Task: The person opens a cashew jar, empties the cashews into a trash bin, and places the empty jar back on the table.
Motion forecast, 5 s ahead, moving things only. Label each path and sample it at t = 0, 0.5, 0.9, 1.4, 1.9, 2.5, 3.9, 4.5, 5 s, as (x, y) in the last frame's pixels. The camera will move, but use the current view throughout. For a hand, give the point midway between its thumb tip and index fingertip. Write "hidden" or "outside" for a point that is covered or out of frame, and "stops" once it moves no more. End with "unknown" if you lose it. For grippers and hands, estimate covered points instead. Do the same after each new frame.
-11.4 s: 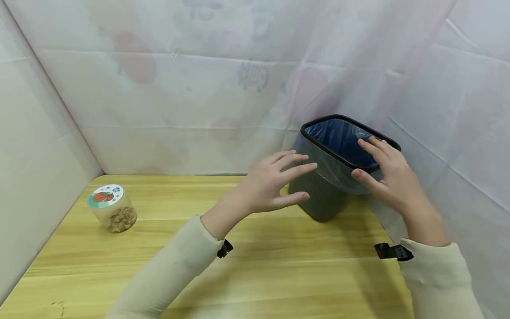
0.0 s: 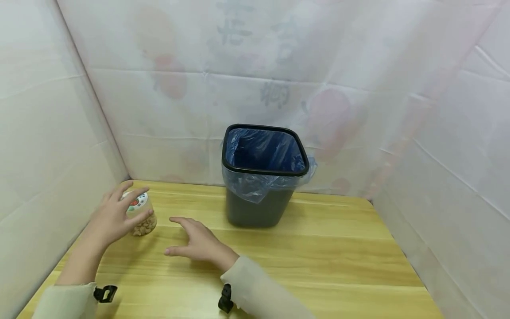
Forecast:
clear plastic cashew jar: (143, 219) (143, 219) (144, 220) (161, 221) (189, 224) (216, 231) (243, 234) (245, 241) (245, 242)
round jar lid with white, green and red label: (136, 200) (137, 201) (139, 203) (153, 203) (177, 210) (207, 217) (229, 223) (230, 228) (232, 229)
left hand: (155, 201) (155, 201) (157, 203) (172, 205) (197, 213) (227, 225) (249, 231) (255, 237) (255, 234)
right hand: (171, 234) (163, 228) (157, 225) (169, 222) (190, 222) (216, 230) (239, 233) (238, 242) (238, 242)

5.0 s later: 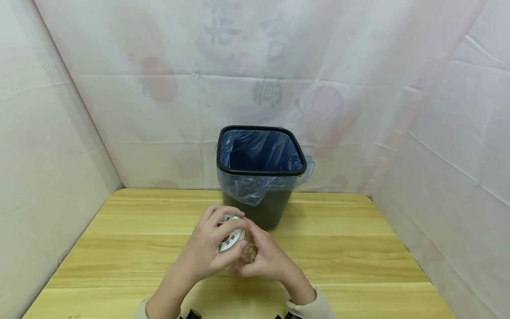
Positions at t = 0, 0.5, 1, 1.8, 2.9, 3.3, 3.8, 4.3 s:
left hand: (255, 237) (253, 233) (251, 233) (245, 229) (246, 241) (246, 240) (246, 236) (247, 231)

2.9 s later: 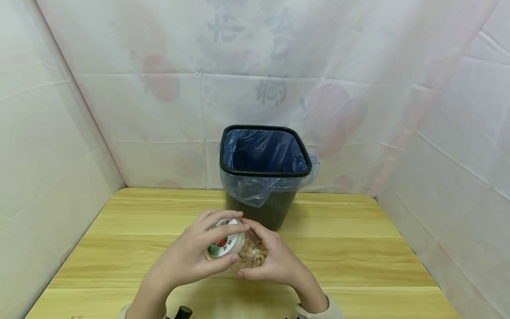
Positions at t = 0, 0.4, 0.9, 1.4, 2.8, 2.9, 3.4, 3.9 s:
left hand: (249, 245) (249, 243) (249, 240) (251, 234) (246, 239) (246, 238) (246, 233) (247, 231)

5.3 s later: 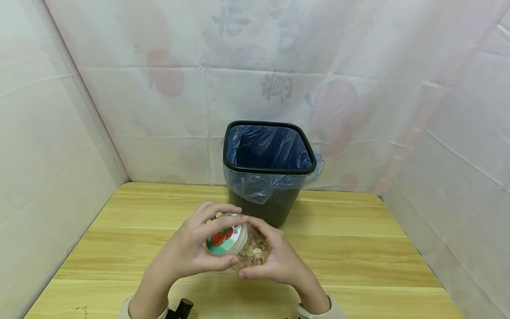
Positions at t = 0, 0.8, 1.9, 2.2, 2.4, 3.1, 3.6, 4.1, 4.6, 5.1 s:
left hand: (249, 241) (248, 233) (248, 234) (249, 239) (249, 240) (249, 233) (248, 230) (249, 231) (252, 246) (252, 244)

